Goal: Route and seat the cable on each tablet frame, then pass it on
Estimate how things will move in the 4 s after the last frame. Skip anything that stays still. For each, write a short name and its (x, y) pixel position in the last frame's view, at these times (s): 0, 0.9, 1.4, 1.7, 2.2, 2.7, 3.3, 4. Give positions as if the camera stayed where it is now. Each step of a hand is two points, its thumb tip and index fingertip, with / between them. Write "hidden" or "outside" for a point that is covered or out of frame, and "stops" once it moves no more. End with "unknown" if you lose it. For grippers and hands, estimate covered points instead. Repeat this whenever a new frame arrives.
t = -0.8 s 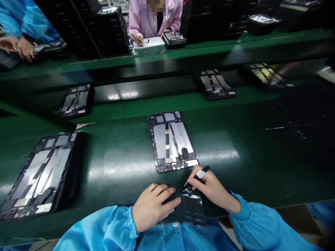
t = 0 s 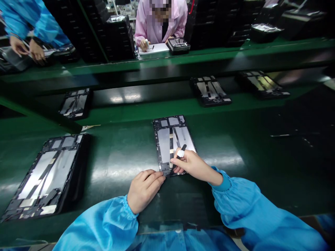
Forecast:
black tweezers with white tape: (180, 154) (180, 154) (192, 157) (191, 159) (191, 158) (194, 156) (183, 123) (200, 116)
black and silver tablet frame: (174, 144) (174, 144) (174, 144) (174, 144) (174, 144) (174, 144) (138, 113) (85, 104)
black and silver tablet frame: (210, 91) (210, 91) (210, 91) (210, 91) (210, 91) (210, 91) (210, 91) (177, 107)
left hand: (161, 182)/(165, 178) (161, 181)/(165, 177) (160, 183)/(168, 176) (159, 182)/(167, 176) (159, 181)/(169, 174) (165, 179)/(174, 173) (144, 132)/(147, 125) (158, 122)/(159, 115)
right hand: (167, 161)/(173, 163) (168, 161)/(172, 163) (180, 159)/(183, 163) (180, 161)/(183, 166) (180, 160)/(183, 165) (184, 156)/(187, 162) (178, 118)/(173, 116) (193, 116)/(196, 108)

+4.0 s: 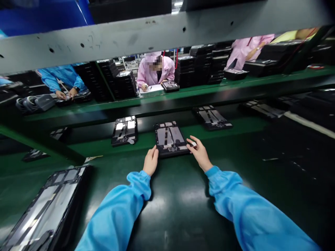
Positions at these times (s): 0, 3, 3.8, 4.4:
black tweezers with white tape: (193, 144) (206, 215) (207, 217) (204, 224)
black and silver tablet frame: (171, 138) (175, 183) (176, 179) (176, 179)
left hand: (156, 150)/(157, 143) (173, 232)/(174, 219) (164, 226)/(172, 218) (167, 236)/(172, 228)
right hand: (187, 145)/(189, 137) (196, 212)/(186, 203) (192, 213)/(188, 215) (187, 225)/(184, 224)

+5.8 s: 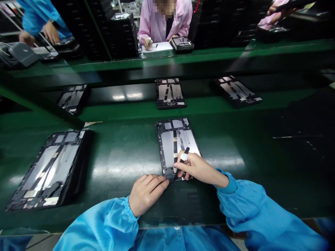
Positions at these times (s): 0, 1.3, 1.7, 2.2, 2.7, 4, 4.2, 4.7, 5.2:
black tweezers with white tape: (183, 158) (195, 162) (195, 162) (197, 161) (197, 161) (225, 152) (213, 151) (206, 148) (206, 149)
black and silver tablet frame: (178, 148) (178, 148) (178, 148) (178, 148) (178, 148) (181, 123) (167, 92) (159, 90) (159, 90)
black and silver tablet frame: (170, 93) (170, 93) (170, 93) (170, 93) (170, 93) (170, 93) (170, 93) (126, 93) (164, 149)
left hand: (164, 186)/(169, 182) (162, 186)/(172, 180) (162, 185)/(172, 180) (162, 184)/(173, 179) (163, 184)/(174, 178) (178, 148)/(179, 140) (166, 111)/(167, 106) (114, 96)/(110, 97) (143, 144)/(141, 141)
right hand: (172, 166)/(177, 166) (185, 164)/(188, 170) (184, 164)/(188, 169) (184, 164)/(187, 169) (185, 164)/(189, 168) (217, 146)/(209, 144) (206, 146)/(198, 144) (199, 143)/(191, 140) (201, 142)/(194, 137)

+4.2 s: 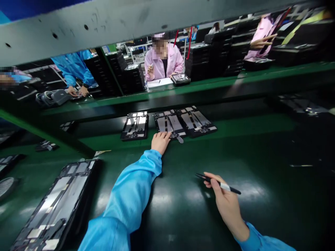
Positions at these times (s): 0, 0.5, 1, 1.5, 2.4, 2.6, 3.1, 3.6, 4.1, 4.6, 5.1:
black tweezers with white tape: (221, 185) (213, 181) (214, 182) (222, 204) (192, 221) (192, 219) (189, 221) (189, 222) (209, 229) (216, 226) (206, 234)
black and silver tablet frame: (169, 125) (109, 145) stops
black and silver tablet frame: (135, 125) (134, 125) (166, 182) (186, 184) (184, 178) stops
left hand: (170, 139)/(171, 134) (124, 127)/(121, 127) (147, 176)/(146, 171) (164, 221)/(167, 197) (175, 217)/(176, 220) (176, 219)/(177, 213) (175, 220)/(175, 221) (166, 228)/(175, 218) (168, 227)/(177, 217) (166, 226)/(176, 218) (166, 229)/(174, 220)
right hand: (212, 179)/(204, 176) (204, 175)/(196, 171) (207, 174)/(199, 167) (213, 218)/(207, 187) (181, 214)/(173, 206) (180, 214)/(174, 206) (183, 215)/(172, 204) (183, 215)/(172, 205) (195, 223)/(186, 215) (201, 221)/(194, 216) (192, 232)/(187, 229)

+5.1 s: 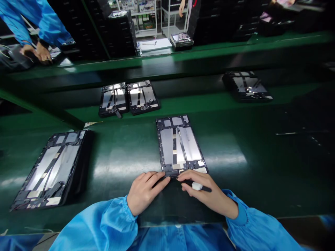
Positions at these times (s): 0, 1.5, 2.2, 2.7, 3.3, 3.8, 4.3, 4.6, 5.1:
black tweezers with white tape: (196, 185) (182, 155) (195, 157) (194, 159) (194, 159) (219, 155) (203, 154) (198, 152) (209, 148)
black and silver tablet frame: (180, 145) (180, 145) (180, 145) (180, 145) (180, 145) (179, 142) (151, 86) stops
black and silver tablet frame: (142, 96) (142, 96) (142, 96) (142, 96) (142, 96) (142, 96) (96, 99) (95, 97) (128, 107)
left hand: (161, 185)/(169, 178) (163, 183)/(167, 179) (161, 184)/(170, 177) (161, 182)/(171, 177) (165, 181)/(175, 175) (183, 167)/(181, 157) (109, 99)/(104, 100) (90, 102)/(91, 106) (114, 122)/(114, 127)
right hand: (184, 185)/(180, 183) (169, 162)/(176, 164) (182, 159)/(185, 165) (183, 161)/(186, 166) (183, 161)/(186, 167) (206, 150)/(205, 155) (191, 152)/(191, 151) (188, 150)/(185, 149) (202, 142)/(193, 137)

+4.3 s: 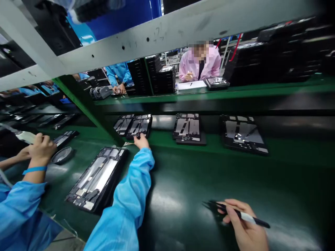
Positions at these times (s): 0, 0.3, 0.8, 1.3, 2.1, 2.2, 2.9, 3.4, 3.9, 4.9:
black tweezers with white tape: (242, 215) (235, 209) (252, 211) (270, 233) outside (218, 248) (211, 244) (212, 244) (212, 243) outside
black and silver tablet frame: (140, 126) (139, 123) (164, 138) (213, 195) stops
left hand: (149, 127)/(145, 126) (135, 126)/(134, 128) (150, 148)/(149, 152) (193, 235)/(195, 234) (199, 235)/(198, 234) (200, 236)/(199, 233) (190, 241)/(198, 232) (189, 238)/(197, 234) (188, 237)/(198, 235) (186, 237)/(200, 234)
right hand: (224, 205)/(225, 204) (220, 201)/(216, 198) (241, 198)/(228, 186) (248, 222)/(246, 199) (218, 243)/(208, 226) (208, 236)/(199, 222) (216, 242)/(196, 221) (216, 244)/(196, 220) (220, 250)/(197, 220) outside/(209, 242)

